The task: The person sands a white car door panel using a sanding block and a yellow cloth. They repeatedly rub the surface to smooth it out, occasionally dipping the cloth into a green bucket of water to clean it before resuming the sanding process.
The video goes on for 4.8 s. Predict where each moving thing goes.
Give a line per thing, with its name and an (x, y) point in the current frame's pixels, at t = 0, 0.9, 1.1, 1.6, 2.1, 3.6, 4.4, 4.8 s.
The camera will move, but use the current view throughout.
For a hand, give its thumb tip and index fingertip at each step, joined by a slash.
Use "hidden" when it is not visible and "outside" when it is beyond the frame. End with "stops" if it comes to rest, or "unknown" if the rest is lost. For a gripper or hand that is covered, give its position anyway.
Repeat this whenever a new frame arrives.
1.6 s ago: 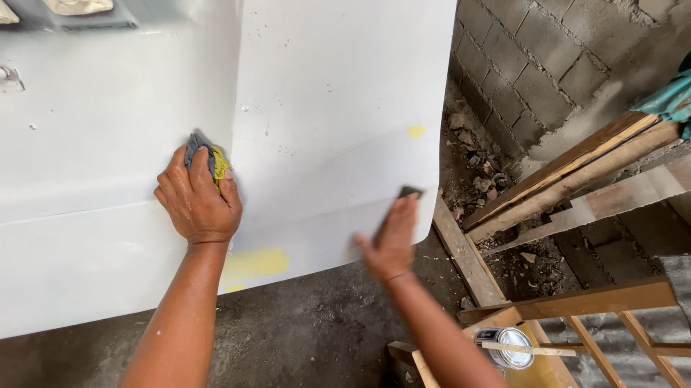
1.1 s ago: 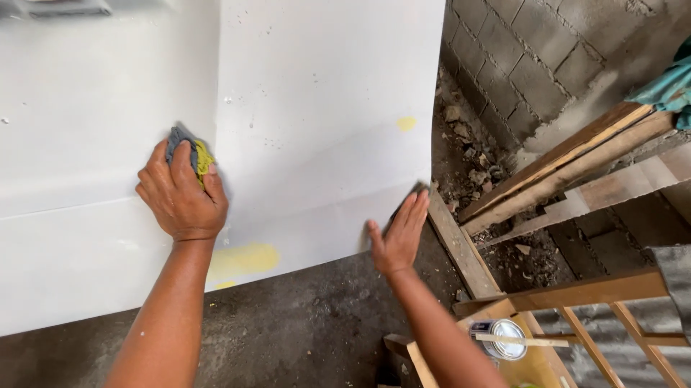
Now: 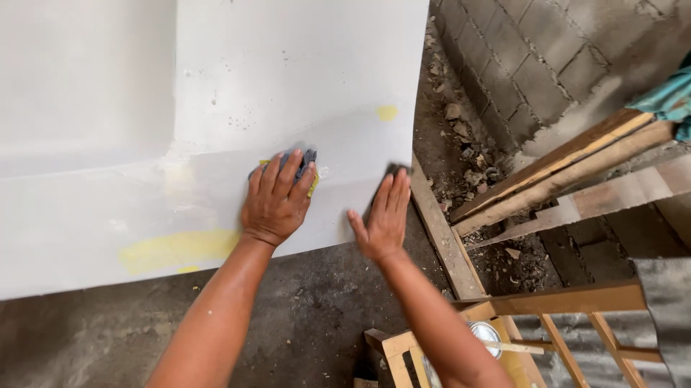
yellow and grey cloth: (296, 169) (291, 167) (288, 170) (213, 143) (193, 145) (197, 142) (162, 147) (92, 158)
black sanding block: (395, 174) (384, 153) (348, 221) (340, 219) (317, 229) (373, 221) (346, 224) (249, 234)
left hand: (303, 191)/(311, 163) (303, 193)/(308, 166) (294, 195)/(302, 165) (232, 171)/(217, 138) (212, 163)/(186, 136) (222, 166)/(199, 137) (183, 164)/(151, 135) (117, 176)/(81, 149)
right hand: (353, 207)/(394, 176) (356, 214)/(380, 170) (349, 260)/(348, 222) (351, 257)/(338, 222) (334, 267)/(314, 238) (389, 249)/(369, 231) (359, 250)/(339, 228) (256, 275)/(247, 239)

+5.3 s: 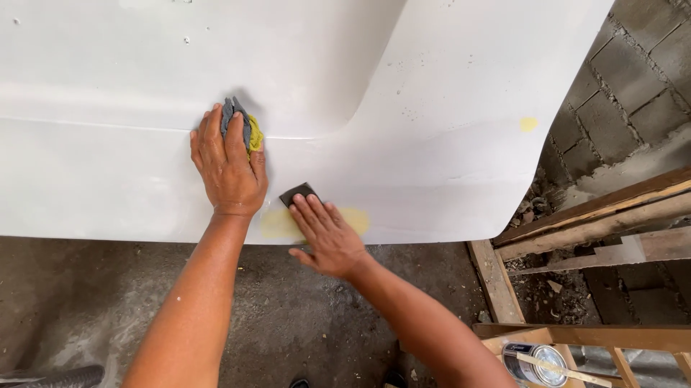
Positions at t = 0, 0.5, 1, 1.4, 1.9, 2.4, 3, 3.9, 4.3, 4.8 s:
yellow and grey cloth: (242, 126) (251, 129) (289, 135) (290, 139) (276, 135) (240, 127) (236, 131) (237, 126) (222, 125) (218, 127)
black sanding block: (298, 196) (369, 186) (489, 189) (494, 187) (306, 203) (317, 180) (402, 177) (276, 221) (352, 234) (365, 226)
left hand: (255, 146)/(236, 115) (265, 146)/(244, 117) (295, 159)/(287, 127) (298, 158)/(289, 129) (283, 158)/(278, 127) (255, 148)/(240, 120) (251, 147)/(235, 117) (254, 148)/(236, 120) (237, 143)/(218, 113) (236, 148)/(218, 117)
right hand: (300, 248)/(302, 206) (327, 242)/(361, 190) (429, 202)/(489, 183) (446, 207)/(493, 184) (290, 249)/(302, 207) (280, 233)/(311, 190) (345, 211)/(392, 181) (268, 269)/(270, 229) (355, 273)/(349, 241) (376, 256)/(361, 232)

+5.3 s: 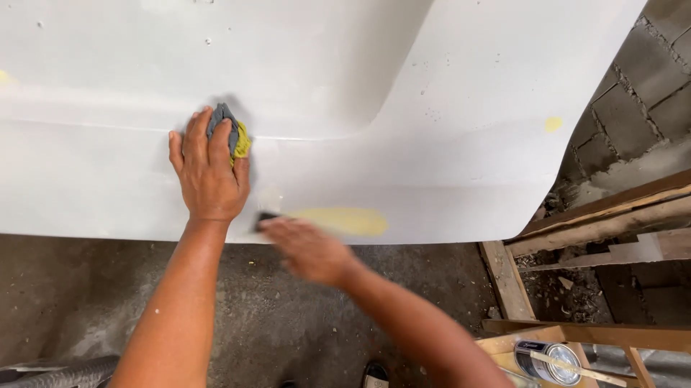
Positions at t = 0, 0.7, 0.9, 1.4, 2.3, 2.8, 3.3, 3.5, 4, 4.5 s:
yellow and grey cloth: (228, 131) (232, 138) (224, 135) (233, 139) (221, 144) (336, 145) (390, 164) stops
black sanding block: (266, 222) (284, 202) (480, 198) (279, 225) (515, 206) (551, 190) (549, 173) (496, 226) (516, 203) (538, 184)
left hand: (244, 153)/(227, 125) (241, 162)/(230, 127) (239, 161)/(225, 127) (242, 167)/(231, 132) (243, 156)/(220, 132) (345, 168)/(340, 137) (390, 185)/(396, 156) (391, 184)/(398, 155) stops
right hand: (282, 259)/(268, 229) (275, 246)/(282, 206) (412, 208)/(462, 193) (274, 266)/(275, 230) (472, 205)/(517, 205) (484, 207)/(531, 185) (493, 193)/(540, 179) (459, 236)/(500, 223) (473, 218)/(516, 204) (502, 200)/(542, 185)

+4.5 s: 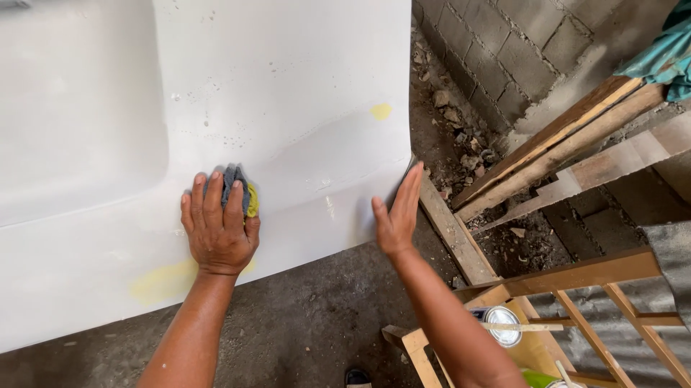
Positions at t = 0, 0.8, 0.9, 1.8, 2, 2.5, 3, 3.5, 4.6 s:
yellow and grey cloth: (238, 191) (239, 194) (242, 198) (245, 198) (243, 196) (272, 170) (310, 101) (309, 106) (323, 106)
black sanding block: (411, 166) (395, 213) (350, 238) (403, 134) (284, 189) (346, 168) (388, 145) (392, 125) (373, 83)
left hand: (251, 206)/(236, 180) (246, 218)/(245, 188) (248, 216)/(246, 187) (251, 219)/(248, 188) (251, 217)/(243, 186) (279, 188)/(267, 157) (318, 130)/(311, 89) (318, 132)/(312, 97) (332, 136)/(331, 98)
right hand: (378, 193)/(419, 164) (355, 224)/(401, 212) (308, 242)/(358, 236) (359, 165)/(402, 133) (284, 238)/(300, 184) (338, 225)/(348, 173) (364, 189)/(385, 142) (367, 178)/(391, 130) (350, 142)/(370, 90)

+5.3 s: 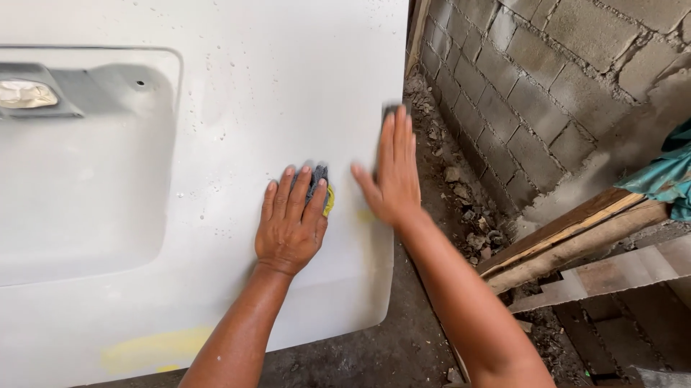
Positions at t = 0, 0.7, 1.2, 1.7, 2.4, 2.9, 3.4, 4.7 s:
yellow and grey cloth: (318, 189) (317, 189) (314, 184) (324, 199) (337, 219) (317, 202) (319, 204) (257, 197)
black sanding block: (394, 112) (350, 228) (347, 209) (355, 239) (368, 220) (355, 226) (367, 230) (363, 58)
left hand: (320, 213)/(323, 180) (317, 208)/(317, 178) (314, 207)/(315, 175) (397, 147)/(413, 133) (332, 240)/(347, 221) (318, 217)/(319, 197) (317, 219)/(320, 195) (264, 216)/(248, 190)
right hand: (353, 164)/(393, 116) (341, 272)/(350, 223) (337, 261)/(345, 216) (345, 279)/(352, 245) (354, 258)/(366, 220) (344, 278)/(352, 232) (343, 268)/(366, 223) (330, 128)/(354, 69)

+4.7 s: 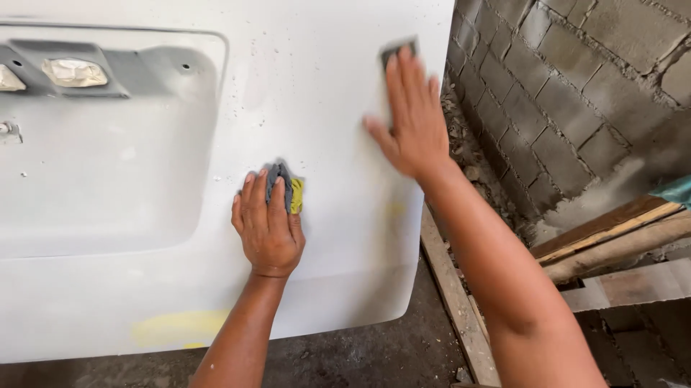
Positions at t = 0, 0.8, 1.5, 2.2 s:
yellow and grey cloth: (284, 189) (233, 202) (236, 215) (212, 256)
black sanding block: (398, 54) (306, 216) (328, 83) (258, 239)
left hand: (290, 208)/(276, 181) (245, 217)/(221, 194) (250, 224)/(226, 199) (215, 266)/(193, 240)
right hand: (360, 123)/(388, 65) (328, 264)/(307, 220) (301, 158)/(324, 95) (282, 269)/(254, 247)

